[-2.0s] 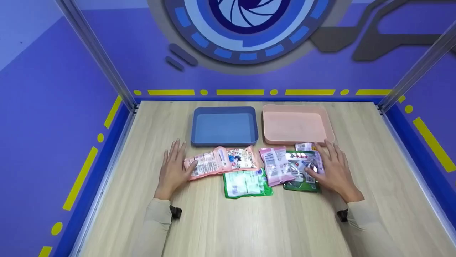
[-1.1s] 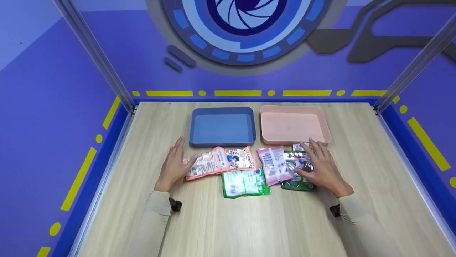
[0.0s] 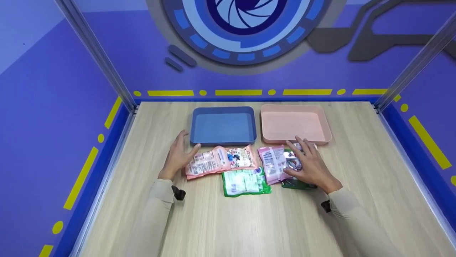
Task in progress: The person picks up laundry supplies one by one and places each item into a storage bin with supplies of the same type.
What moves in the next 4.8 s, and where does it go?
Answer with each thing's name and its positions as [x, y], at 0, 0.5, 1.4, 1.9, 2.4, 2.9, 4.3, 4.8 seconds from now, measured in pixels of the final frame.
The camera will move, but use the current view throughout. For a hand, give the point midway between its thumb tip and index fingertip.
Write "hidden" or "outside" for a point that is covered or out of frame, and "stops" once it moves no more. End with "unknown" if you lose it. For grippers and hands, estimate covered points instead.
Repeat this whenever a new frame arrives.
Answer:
left hand: [197, 141] [199, 136] [200, 131] [202, 132] stops
right hand: [288, 159] [280, 163] [257, 165] [249, 165] [240, 165] [233, 164] [216, 166] [212, 167]

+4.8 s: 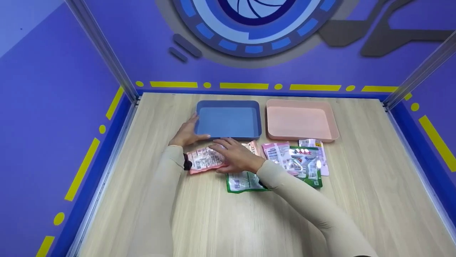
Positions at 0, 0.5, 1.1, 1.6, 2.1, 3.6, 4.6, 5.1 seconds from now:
peach-pink laundry packet with printed label: [207, 158] [207, 158] [207, 158] [207, 158] [207, 160] [208, 161] [214, 165] [218, 165]
right hand: [215, 162] [212, 164] [208, 166] [207, 166] [207, 165] [208, 164] [215, 169] [220, 169]

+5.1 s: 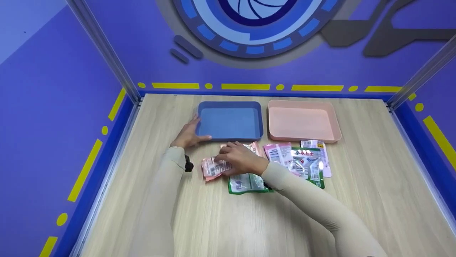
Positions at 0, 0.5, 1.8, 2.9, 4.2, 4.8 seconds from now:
peach-pink laundry packet with printed label: [219, 166] [224, 165] [233, 158] [236, 147] [236, 131] [235, 126]
right hand: [222, 170] [226, 170] [234, 163] [238, 151] [238, 136] [236, 131]

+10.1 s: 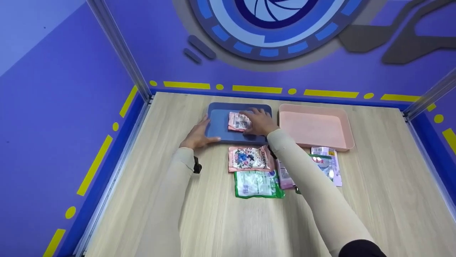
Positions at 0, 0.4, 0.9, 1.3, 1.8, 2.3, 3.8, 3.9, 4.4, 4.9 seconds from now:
right hand: [244, 125] [246, 124] [247, 123] [249, 126] [259, 133] [272, 140] [282, 161] [282, 162] [282, 165] [282, 167]

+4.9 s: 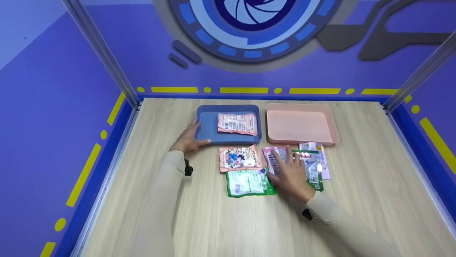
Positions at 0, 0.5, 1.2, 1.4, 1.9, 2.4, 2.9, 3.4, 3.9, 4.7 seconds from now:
right hand: [271, 165] [272, 166] [271, 166] [271, 166] [271, 166] [272, 167] [275, 165] [277, 164] [279, 162] [280, 160]

